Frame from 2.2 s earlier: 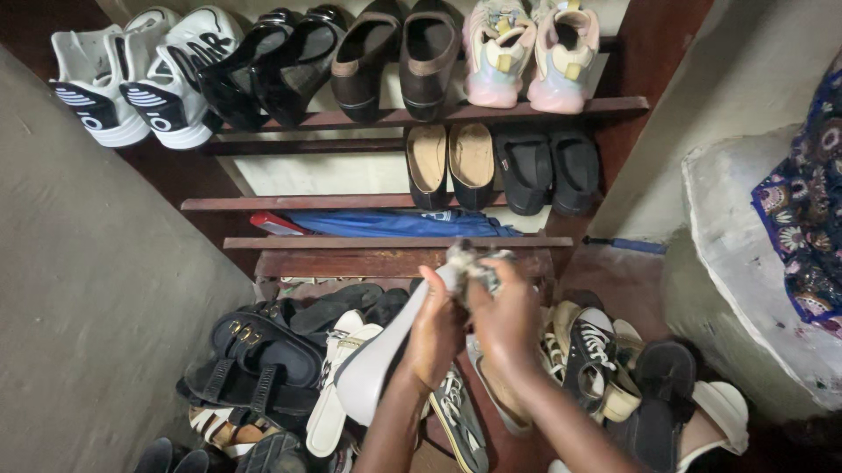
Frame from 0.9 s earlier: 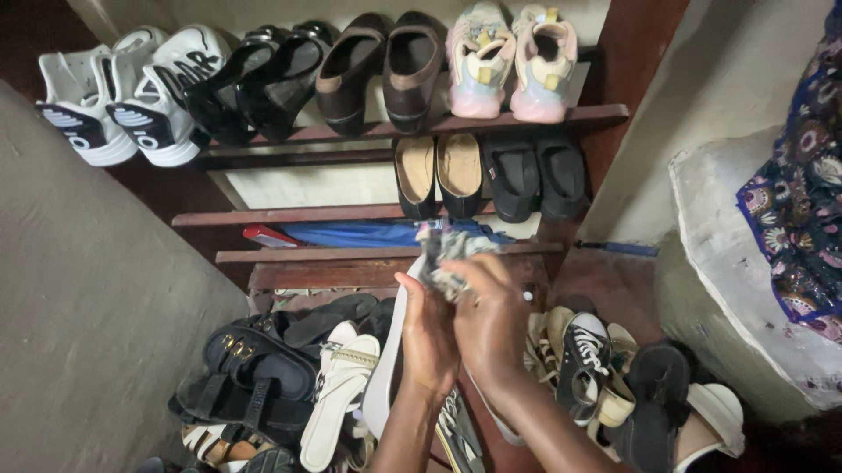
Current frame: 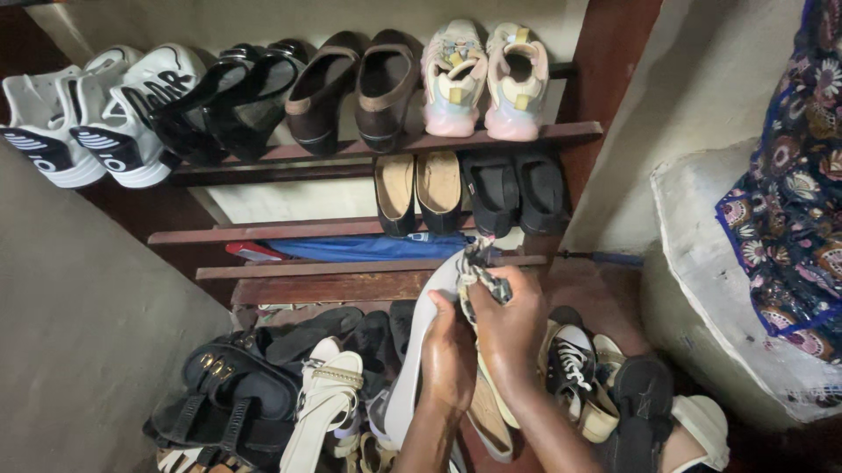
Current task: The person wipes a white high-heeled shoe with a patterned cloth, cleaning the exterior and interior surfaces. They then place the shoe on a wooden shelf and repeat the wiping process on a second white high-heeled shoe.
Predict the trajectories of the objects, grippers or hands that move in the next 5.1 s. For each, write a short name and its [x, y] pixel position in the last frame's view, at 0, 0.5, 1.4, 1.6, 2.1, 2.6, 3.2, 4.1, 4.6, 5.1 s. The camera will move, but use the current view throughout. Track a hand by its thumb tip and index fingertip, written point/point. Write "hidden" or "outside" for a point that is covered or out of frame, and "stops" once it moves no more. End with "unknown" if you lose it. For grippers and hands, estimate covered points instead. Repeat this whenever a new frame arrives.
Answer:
off-white wedge-heeled shoe with buckle: [413, 349] [433, 326] [424, 313] [425, 311] [427, 311] [425, 313] [413, 330] [381, 341] [389, 339] [412, 313]
patterned cloth: [480, 276] [501, 283] [482, 309] [482, 307] [502, 298] [495, 278] [510, 255] [466, 281] [486, 275] [485, 289]
left hand: [429, 291]/[472, 272] [439, 291]/[484, 275] [451, 290]/[477, 292] [450, 293]/[477, 295] [445, 292]/[467, 288] [442, 288]/[467, 282] [441, 282]/[467, 277] [467, 329]/[471, 328] [478, 324]/[482, 333] [433, 288]/[435, 293]
right hand: [471, 288]/[478, 277] [497, 279]/[503, 276] [486, 291]/[489, 284] [486, 292]/[492, 288] [506, 278]/[513, 273] [485, 284]/[491, 280] [514, 273]/[516, 249] [482, 307]/[464, 304] [499, 290]/[498, 268] [480, 286]/[488, 272]

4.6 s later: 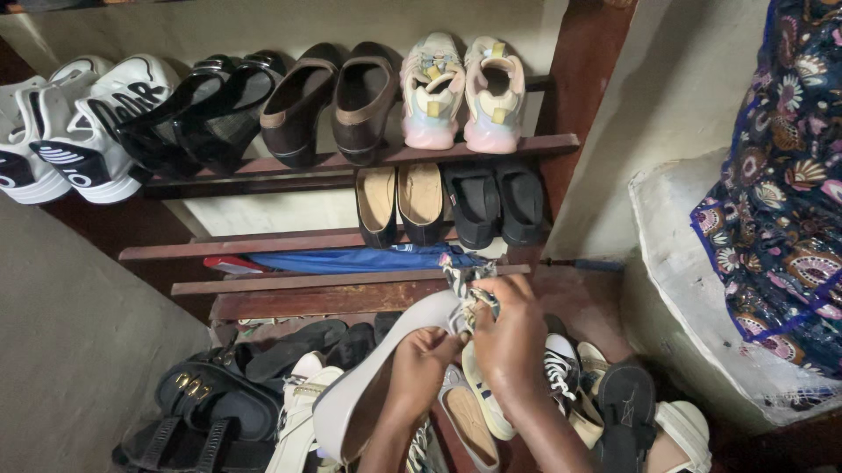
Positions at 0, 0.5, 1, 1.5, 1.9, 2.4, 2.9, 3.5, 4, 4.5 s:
off-white wedge-heeled shoe with buckle: [372, 357] [394, 331] [400, 331] [407, 328] [404, 323] [391, 327] [387, 335] [378, 357] [379, 364] [383, 358]
patterned cloth: [468, 292] [468, 305] [456, 342] [484, 312] [474, 294] [472, 308] [471, 273] [468, 289] [455, 290] [505, 281]
left hand: [462, 339]/[466, 349] [415, 306]/[418, 311] [415, 310]/[420, 312] [413, 307]/[426, 296] [387, 301]/[420, 278] [367, 301]/[403, 278] [403, 303]/[429, 291] [444, 315]/[465, 330] [469, 335]/[475, 344] [462, 338]/[457, 353]
right hand: [482, 306]/[480, 284] [463, 303]/[470, 288] [452, 318]/[455, 311] [480, 296]/[485, 289] [474, 305]/[479, 287] [484, 313]/[479, 299] [478, 294]/[477, 277] [483, 297]/[474, 278] [488, 306]/[467, 287] [519, 290]/[512, 270]

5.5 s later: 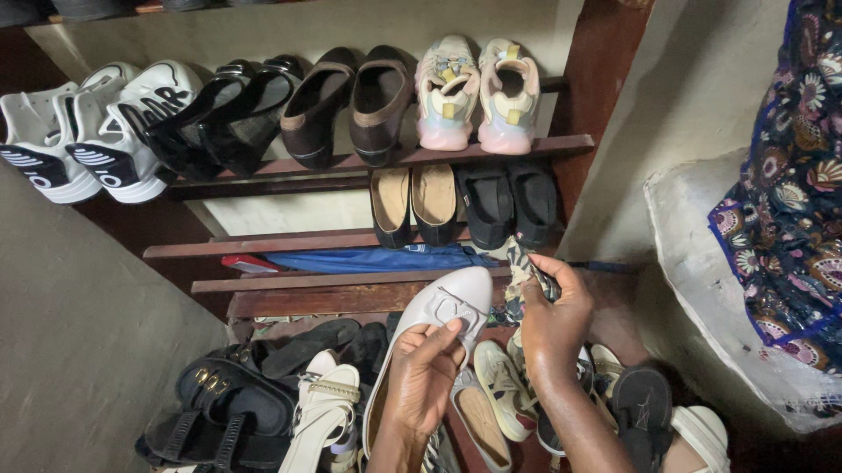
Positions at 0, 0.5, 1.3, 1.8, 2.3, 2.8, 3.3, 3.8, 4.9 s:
off-white wedge-heeled shoe with buckle: [408, 336] [406, 337] [402, 337] [394, 331] [387, 332] [387, 335] [396, 337] [370, 351] [347, 383]
patterned cloth: [524, 273] [522, 275] [511, 262] [467, 312] [458, 335] [457, 368] [497, 286] [485, 301] [418, 321]
left hand: [453, 322]/[456, 316] [450, 325]/[455, 317] [449, 323]/[453, 313] [432, 312]/[438, 300] [421, 315]/[427, 298] [430, 322]/[436, 309] [422, 323]/[430, 317] [440, 333]/[441, 327] [449, 361]/[451, 338]
right hand: [525, 276]/[529, 261] [525, 275]/[529, 260] [520, 272]/[518, 253] [460, 310]/[463, 294] [456, 324]/[462, 303] [467, 326]/[463, 322] [496, 284]/[500, 267] [480, 301]/[484, 281] [438, 327]/[427, 322]

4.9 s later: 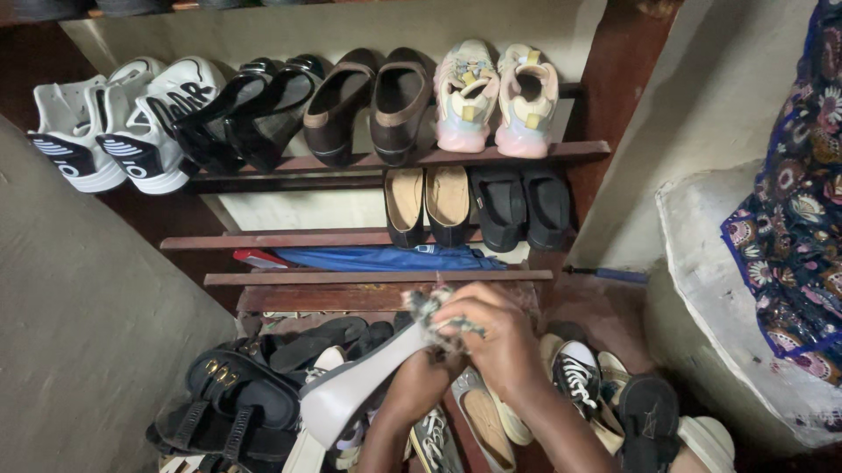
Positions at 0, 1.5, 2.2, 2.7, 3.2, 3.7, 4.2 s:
off-white wedge-heeled shoe with buckle: [366, 374] [369, 370] [381, 383] [386, 379] [378, 386] [382, 385] [391, 383]
patterned cloth: [439, 315] [495, 304] [437, 320] [489, 322] [463, 346] [459, 318] [474, 327]
left hand: [466, 357]/[469, 335] [448, 372]/[446, 377] [463, 373]/[469, 344] [484, 357]/[461, 327] [459, 356]/[462, 336] [465, 359]/[460, 326] [465, 369]/[470, 334]
right hand: [459, 323]/[449, 317] [509, 313]/[495, 300] [451, 325]/[442, 323] [502, 327]/[501, 303] [453, 330]/[452, 326] [457, 341]/[449, 294] [486, 325]/[463, 313]

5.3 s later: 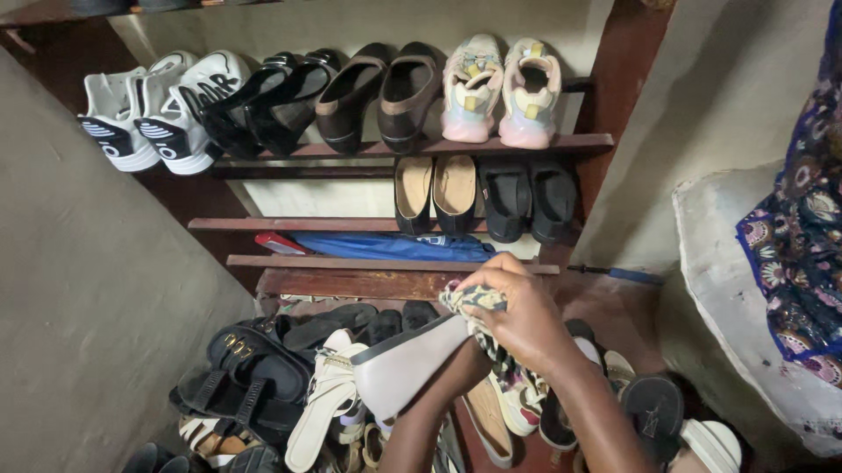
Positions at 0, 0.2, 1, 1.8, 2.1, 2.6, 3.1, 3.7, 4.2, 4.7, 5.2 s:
off-white wedge-heeled shoe with buckle: [410, 361] [416, 355] [417, 350] [417, 354] [410, 354] [410, 355] [411, 351] [406, 353] [408, 357] [423, 346] [412, 324]
patterned cloth: [474, 307] [481, 308] [493, 297] [463, 324] [459, 326] [461, 327] [475, 302] [458, 304] [434, 312] [479, 299] [452, 301]
left hand: [484, 344]/[490, 329] [479, 343]/[485, 328] [487, 338]/[492, 324] [488, 338]/[494, 324] [488, 346]/[491, 327] [482, 341]/[485, 320] [487, 341]/[490, 320] [490, 344]/[496, 316] [455, 339]/[464, 307] [474, 348]/[478, 323] [484, 350]/[488, 327]
right hand: [464, 313]/[460, 290] [459, 309]/[464, 296] [486, 298]/[481, 280] [458, 333]/[452, 323] [456, 339]/[445, 324] [439, 335]/[432, 317] [461, 304]/[460, 288] [451, 300]/[443, 283] [426, 327]/[419, 308] [476, 303]/[463, 284] [441, 302]/[437, 289]

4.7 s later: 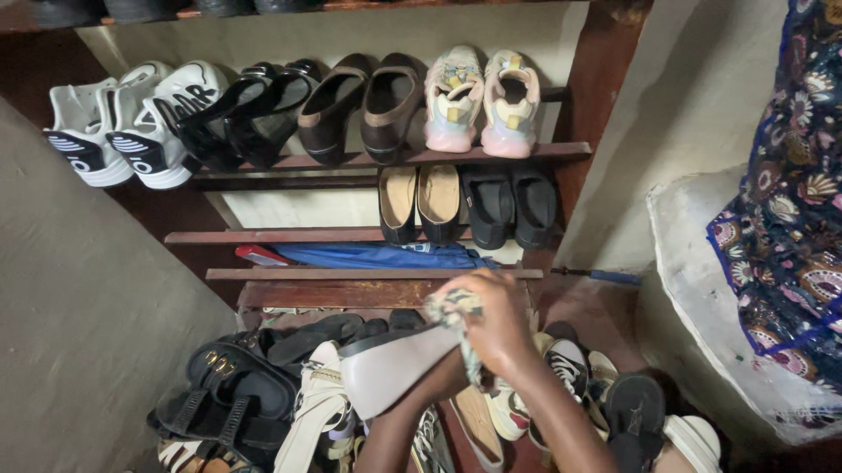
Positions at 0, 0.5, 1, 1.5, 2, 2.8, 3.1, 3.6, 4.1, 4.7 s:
off-white wedge-heeled shoe with buckle: [403, 363] [391, 340] [390, 319] [441, 330] [472, 316] [454, 351] [477, 352] [492, 330] [460, 373] [466, 367]
patterned cloth: [455, 313] [428, 317] [444, 322] [486, 351] [505, 279] [477, 285] [507, 269] [518, 273] [475, 289] [490, 282]
left hand: [453, 361]/[456, 335] [463, 362]/[466, 338] [478, 372]/[483, 350] [513, 449]/[503, 428] [479, 342]/[486, 294] [463, 338]/[478, 310] [475, 311]/[486, 317] [494, 323]/[494, 346] [448, 255]/[493, 261] [486, 246]/[524, 281]
right hand: [452, 317]/[439, 299] [417, 318]/[412, 306] [422, 320]/[415, 306] [459, 305]/[450, 303] [518, 259]/[533, 251] [482, 295]/[478, 250] [513, 278]/[528, 240] [528, 279]/[537, 245] [485, 293]/[482, 263] [500, 281]/[504, 264]

